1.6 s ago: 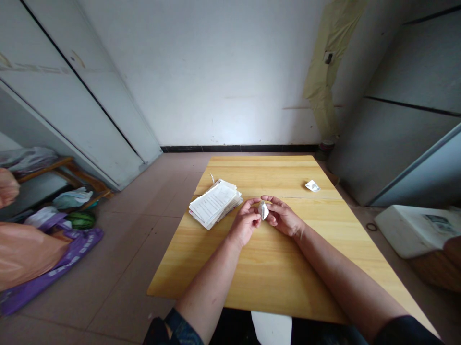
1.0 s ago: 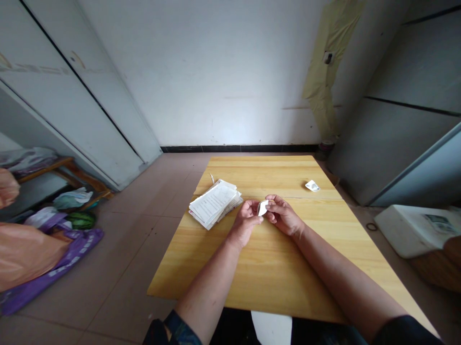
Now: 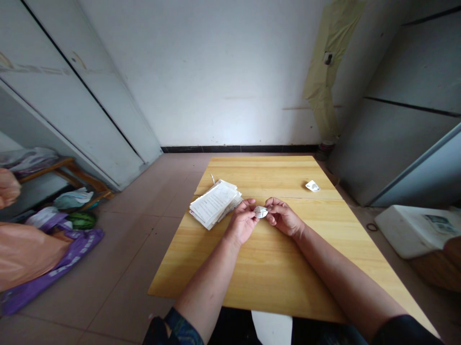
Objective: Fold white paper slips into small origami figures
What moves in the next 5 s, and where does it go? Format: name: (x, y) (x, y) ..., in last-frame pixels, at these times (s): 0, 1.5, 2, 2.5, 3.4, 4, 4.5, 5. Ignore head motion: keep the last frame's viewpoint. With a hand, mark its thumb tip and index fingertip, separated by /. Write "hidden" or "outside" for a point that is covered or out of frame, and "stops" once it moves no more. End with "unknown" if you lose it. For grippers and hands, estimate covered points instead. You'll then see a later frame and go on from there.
small folded white paper slip: (261, 212) (254, 218) (254, 218) (255, 217) (258, 212) stops
left hand: (257, 213)/(254, 202) (256, 208)/(251, 206) (255, 209)/(254, 205) (257, 211)/(257, 206) (257, 219)/(258, 205) (264, 216)/(258, 203) (258, 211)/(255, 211) (264, 214)/(261, 216)
right hand: (268, 210)/(270, 206) (258, 219)/(254, 212) (258, 220)/(257, 213) (259, 223)/(259, 217) (261, 219)/(263, 215) (260, 216)/(263, 208) (262, 214)/(262, 207) (262, 216)/(265, 220)

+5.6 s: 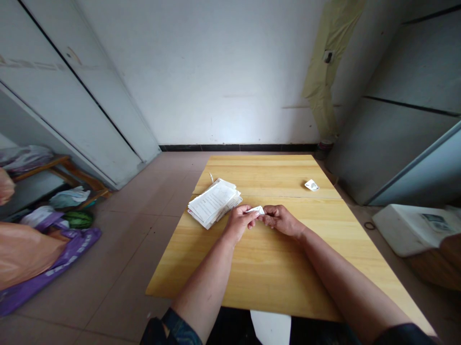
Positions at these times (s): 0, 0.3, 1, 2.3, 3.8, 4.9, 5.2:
left hand: (260, 212)/(256, 217) (255, 210)/(253, 216) (254, 207)/(252, 214) (256, 211)/(257, 208) (250, 212)/(256, 214) (259, 217)/(256, 206) (262, 214)/(255, 210)
right hand: (259, 218)/(260, 222) (261, 217)/(262, 221) (262, 214)/(265, 218) (266, 210)/(261, 208) (263, 211)/(259, 211) (266, 209)/(264, 206) (262, 209)/(263, 206)

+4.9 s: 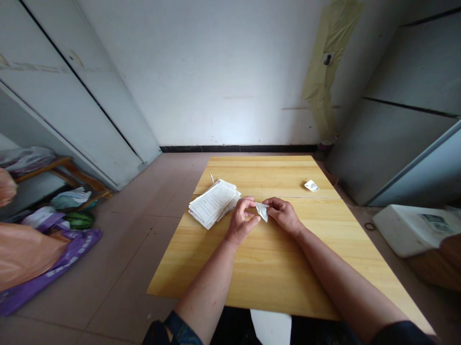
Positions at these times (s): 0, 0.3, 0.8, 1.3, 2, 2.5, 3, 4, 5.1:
left hand: (260, 217)/(257, 207) (262, 214)/(255, 211) (262, 217)/(259, 210) (257, 212)/(258, 211) (259, 216)/(254, 223) (255, 211)/(257, 206) (256, 209)/(253, 199) (261, 214)/(257, 203) (263, 221)/(258, 208)
right hand: (266, 209)/(264, 207) (263, 209)/(263, 206) (263, 214)/(261, 208) (263, 212)/(262, 208) (263, 216)/(264, 219) (264, 214)/(265, 220) (257, 216)/(260, 221) (263, 211)/(258, 207) (268, 217)/(264, 207)

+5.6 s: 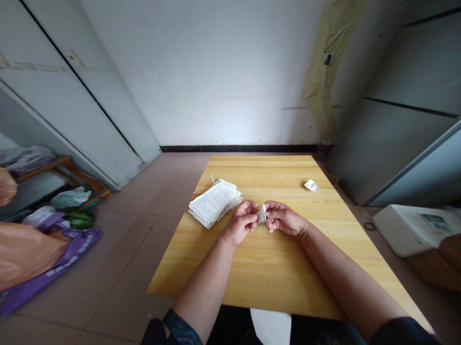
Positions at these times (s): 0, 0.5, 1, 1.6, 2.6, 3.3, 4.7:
left hand: (259, 216)/(255, 207) (257, 213)/(252, 208) (260, 215)/(252, 207) (257, 216)/(253, 199) (258, 218)/(257, 203) (256, 216)/(258, 217) (261, 216)/(257, 218)
right hand: (267, 214)/(264, 211) (265, 212)/(263, 206) (263, 214)/(262, 208) (261, 216)/(261, 202) (262, 214)/(263, 213) (261, 212)/(260, 213) (264, 219)/(263, 219)

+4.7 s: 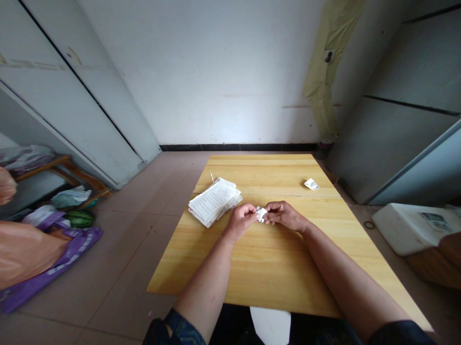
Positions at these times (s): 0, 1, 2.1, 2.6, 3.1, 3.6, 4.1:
left hand: (261, 214)/(257, 216) (258, 215)/(255, 197) (261, 219)/(258, 199) (261, 216)/(256, 215) (261, 217)/(257, 213) (259, 218)/(260, 210) (255, 218)/(258, 223)

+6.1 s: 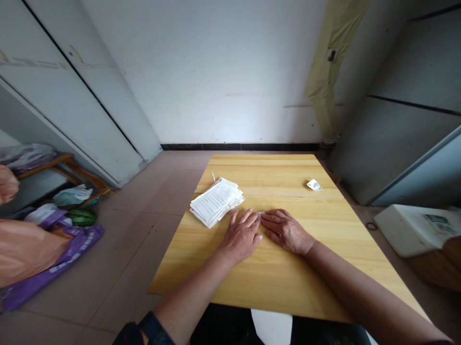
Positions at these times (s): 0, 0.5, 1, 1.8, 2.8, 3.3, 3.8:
left hand: (260, 235)/(263, 219) (258, 235)/(263, 221) (259, 228)/(262, 212) (258, 212)/(263, 206) (254, 212)/(266, 205) (258, 212)/(269, 205) (263, 212)/(267, 206)
right hand: (266, 232)/(257, 222) (269, 228)/(259, 217) (269, 222)/(261, 211) (270, 211)/(266, 212) (277, 209)/(275, 207) (271, 216)/(273, 211) (268, 218)/(268, 212)

